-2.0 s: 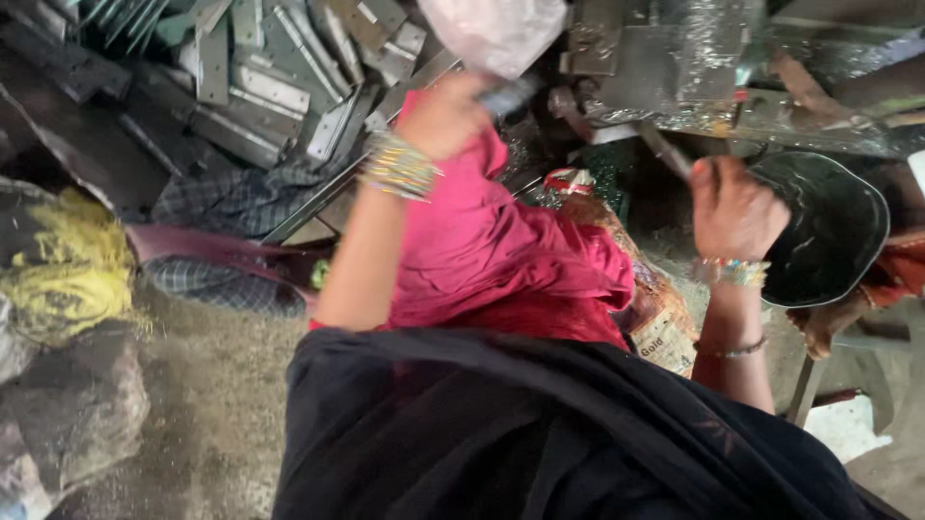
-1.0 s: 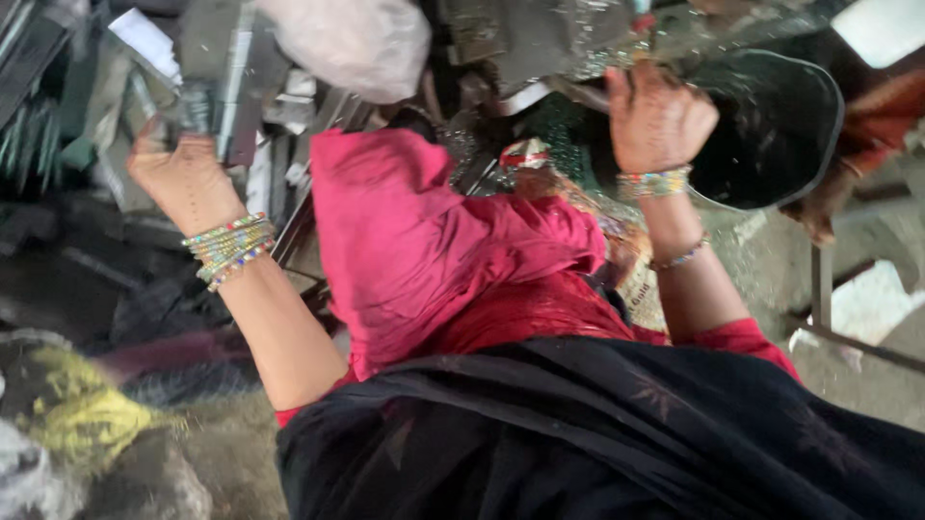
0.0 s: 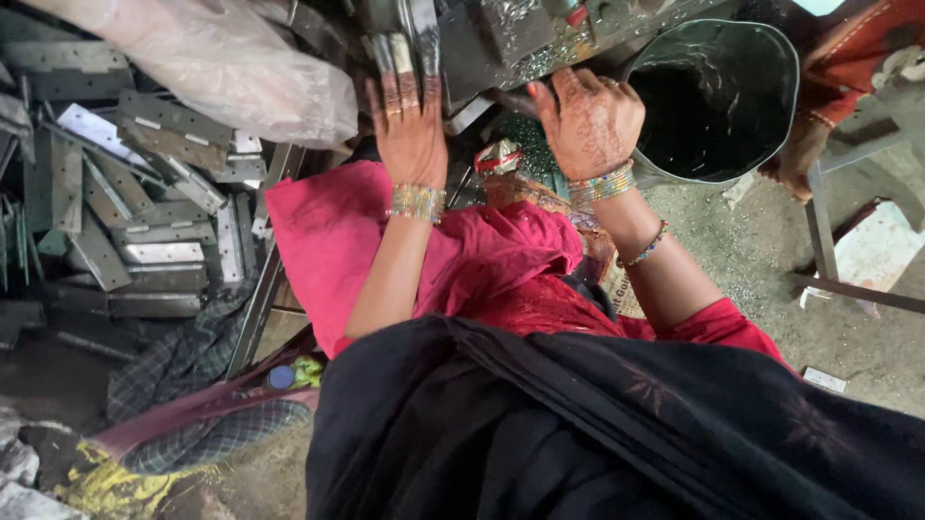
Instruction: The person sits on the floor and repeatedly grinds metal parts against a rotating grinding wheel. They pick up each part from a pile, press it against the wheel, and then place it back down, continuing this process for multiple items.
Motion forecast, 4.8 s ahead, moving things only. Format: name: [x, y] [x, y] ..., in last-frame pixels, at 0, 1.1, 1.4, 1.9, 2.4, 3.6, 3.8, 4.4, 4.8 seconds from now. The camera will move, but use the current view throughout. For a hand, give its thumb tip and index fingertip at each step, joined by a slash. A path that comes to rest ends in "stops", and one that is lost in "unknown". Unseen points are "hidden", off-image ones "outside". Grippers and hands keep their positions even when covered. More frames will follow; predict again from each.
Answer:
bent metal lever handle: [510, 101] [532, 126] [510, 91] [523, 116] [524, 111] [525, 100] [529, 122] [531, 127] [530, 130]
steel hinge: [406, 32] [416, 28] [422, 29] [427, 28] [427, 23] [425, 5] [424, 8] [423, 8] outside
left hand: [432, 109]/[431, 68] [466, 80]/[449, 53] [474, 83]/[454, 54] [469, 81]/[454, 51] [466, 76]/[453, 56] [465, 49]/[447, 38] [465, 52]/[448, 24] [456, 39]/[446, 19] [456, 37]/[444, 14]
right hand: [530, 86]/[558, 84] [535, 142]/[573, 148] [524, 90]/[573, 110] [544, 119]/[582, 141] [550, 113]/[582, 141] [552, 99]/[584, 123] [555, 138]/[578, 147] [556, 130]/[589, 154] [555, 152]/[571, 159]

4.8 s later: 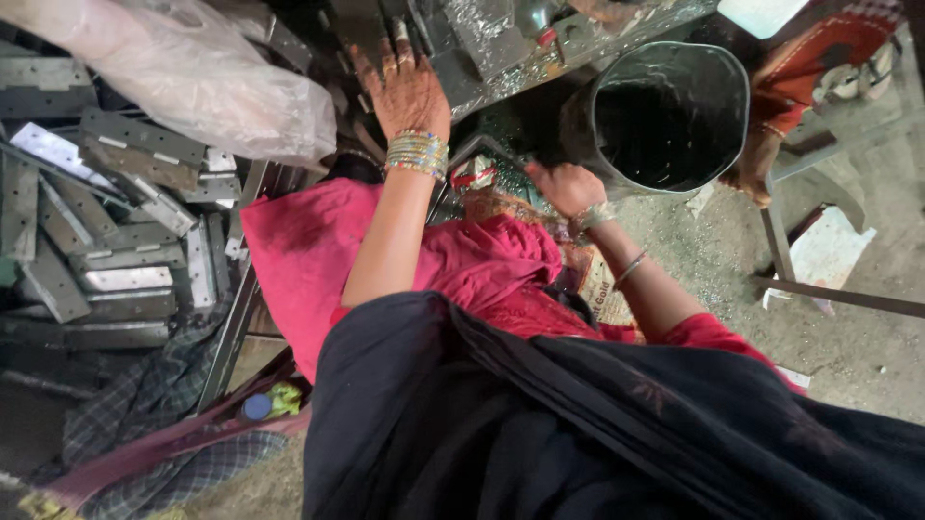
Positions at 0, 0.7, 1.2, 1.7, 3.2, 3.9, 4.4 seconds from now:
bent metal lever handle: [503, 156] [500, 150] [504, 147] [497, 132] [506, 148] [496, 132] [494, 121]
steel hinge: [390, 32] [378, 26] [378, 15] [377, 23] [376, 23] [378, 21] [417, 69]
left hand: [426, 71]/[414, 49] [411, 40]/[398, 21] [416, 53]/[402, 37] [412, 53]/[394, 30] [412, 53]/[395, 28] [416, 59]/[402, 38] [429, 87]/[420, 52]
right hand: [528, 177]/[544, 181] [530, 159]/[561, 182] [525, 154]/[559, 168] [527, 135]/[549, 157] [526, 161]/[558, 182] [510, 135]/[544, 149] [502, 103]/[537, 114]

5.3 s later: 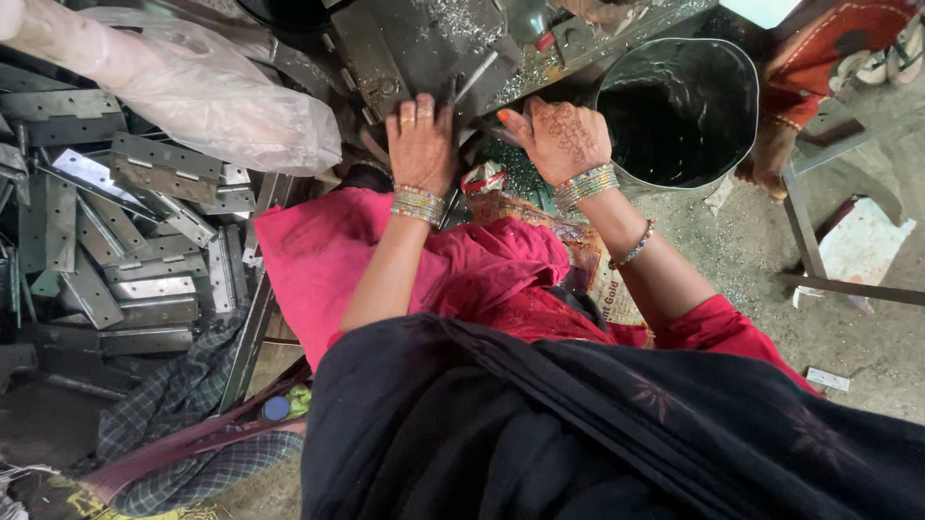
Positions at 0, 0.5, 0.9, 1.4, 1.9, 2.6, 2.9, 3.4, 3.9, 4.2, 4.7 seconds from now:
bent metal lever handle: [494, 130] [493, 127] [491, 131] [504, 155] [505, 160] [499, 154] [491, 134] [496, 141] [502, 156] [505, 147] [488, 113]
steel hinge: [445, 101] [434, 76] [406, 75] [404, 68] [396, 55] [385, 51] [375, 28] [369, 21] [369, 25] [394, 123] [237, 199]
left hand: [439, 129]/[440, 97] [465, 118]/[462, 85] [437, 110]/[427, 92] [439, 108]/[428, 79] [435, 91]/[415, 65] [422, 76]/[410, 59] [411, 56]/[399, 49] [403, 43]/[390, 29] [404, 40]/[388, 13] [418, 160]/[408, 123] [253, 218]/[216, 204]
right hand: [502, 116]/[537, 123] [506, 116]/[540, 127] [503, 120]/[537, 130] [539, 178]/[525, 155] [523, 175]/[552, 182] [528, 170]/[559, 188] [517, 141]/[546, 153] [522, 160]/[522, 143] [525, 170]/[553, 180] [523, 169]/[544, 163] [521, 97]/[544, 92]

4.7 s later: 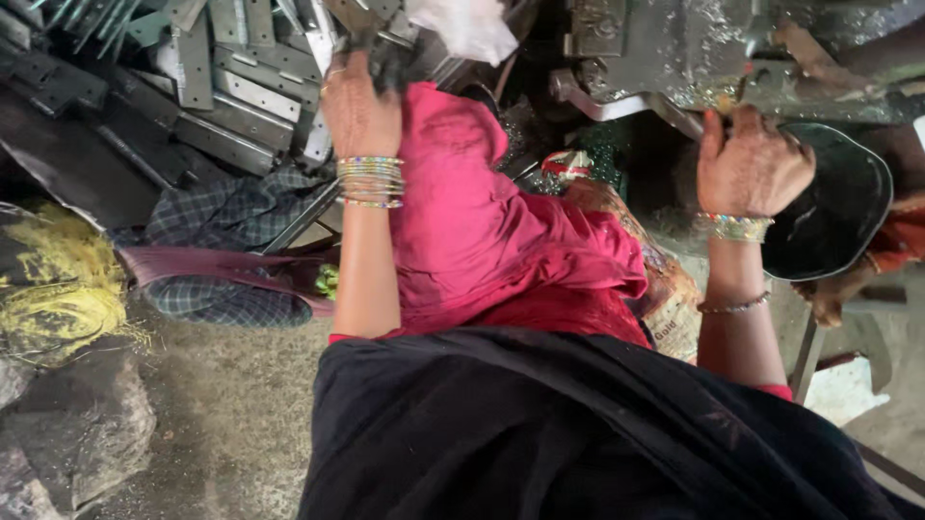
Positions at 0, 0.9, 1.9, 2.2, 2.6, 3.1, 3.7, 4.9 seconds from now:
bent metal lever handle: [669, 114] [673, 119] [660, 132] [648, 160] [654, 151] [646, 163] [638, 137] [676, 137]
steel hinge: hidden outside [610, 59] [604, 30] [598, 22] [600, 21] [603, 7] [602, 45]
left hand: [383, 88]/[356, 54] [336, 30]/[322, 9] [599, 118]/[605, 86] [614, 95]/[605, 63] [612, 71]/[606, 44] [612, 75]/[601, 63] [621, 51]/[609, 49] [597, 103]/[597, 79]
right hand: [716, 118]/[736, 125] [720, 118]/[733, 131] [647, 155]/[685, 145] [639, 185]/[665, 182] [650, 169]/[679, 181] [641, 177]/[666, 192] [653, 172]/[666, 172] [710, 118]/[718, 122]

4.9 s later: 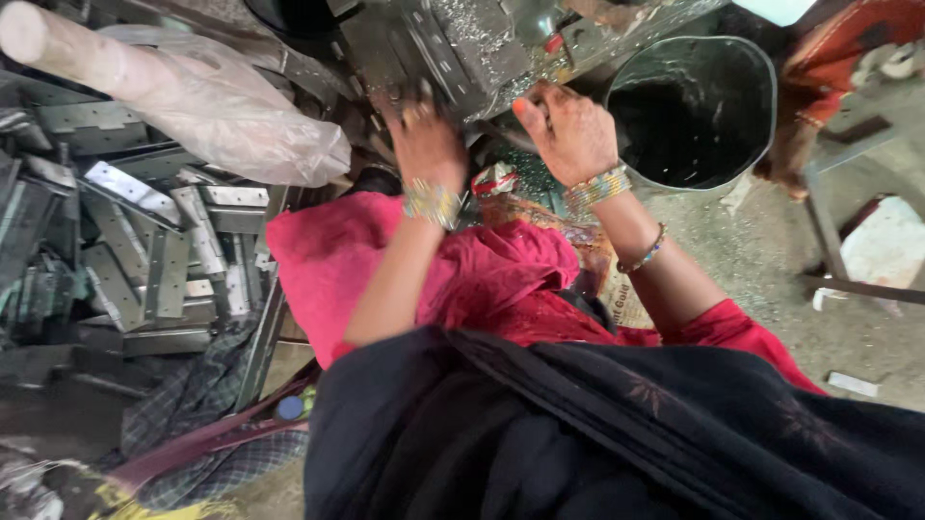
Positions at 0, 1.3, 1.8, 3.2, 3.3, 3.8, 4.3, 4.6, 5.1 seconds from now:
bent metal lever handle: [507, 134] [509, 135] [519, 151] [513, 150] [508, 139] [510, 144] [511, 153] stops
steel hinge: [422, 90] [429, 83] [414, 65] [417, 76] [420, 75] [414, 69] [407, 49] stops
left hand: [448, 135]/[438, 115] [457, 124]/[447, 97] [448, 89]/[425, 72] [453, 114]/[437, 81] [451, 114]/[437, 104] [446, 99]/[435, 93] [436, 81]/[421, 55] [436, 89]/[424, 74] [434, 84]/[423, 67]
right hand: [518, 108]/[536, 102] [515, 101]/[545, 110] [534, 136]/[546, 127] [539, 163]/[528, 143] [534, 149]/[547, 145] [532, 155]/[540, 150] [530, 160]/[549, 161] [533, 164]/[551, 163] [531, 156]/[558, 170]

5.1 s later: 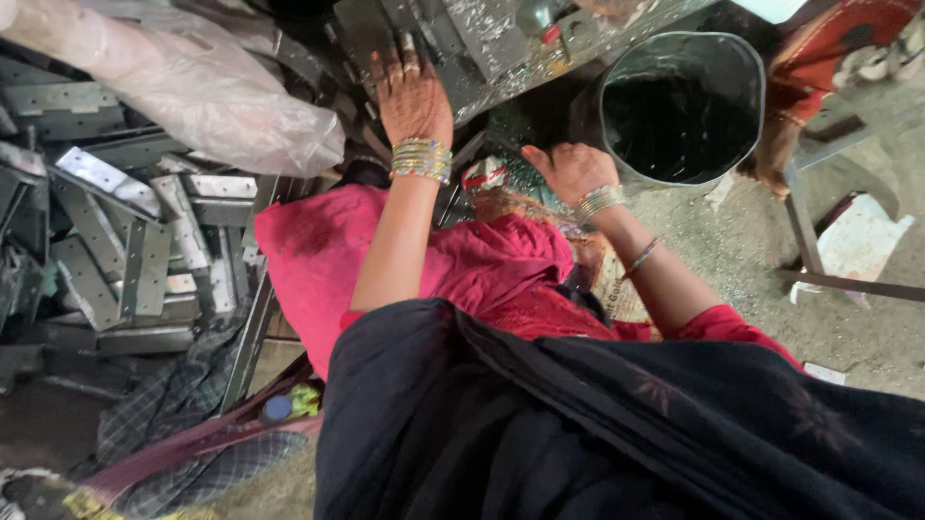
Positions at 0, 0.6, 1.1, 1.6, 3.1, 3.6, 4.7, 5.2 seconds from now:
bent metal lever handle: [506, 147] [504, 147] [505, 152] [497, 133] [494, 130] [509, 145] [511, 94] [509, 96]
steel hinge: [402, 43] [400, 43] [396, 41] [392, 33] [376, 15] [382, 44] hidden hidden
left hand: [430, 75]/[418, 57] [429, 76]/[416, 59] [430, 84]/[419, 67] [426, 66]/[415, 53] [416, 53]/[404, 48] [426, 89]/[413, 58] [231, 226]/[183, 216] [229, 222]/[186, 214]
right hand: [527, 150]/[553, 165] [525, 161]/[555, 169] [521, 154]/[554, 165] [508, 134]/[544, 149] [520, 133]/[544, 144] [545, 170]/[538, 152] [553, 56]/[573, 62] [549, 57]/[566, 60]

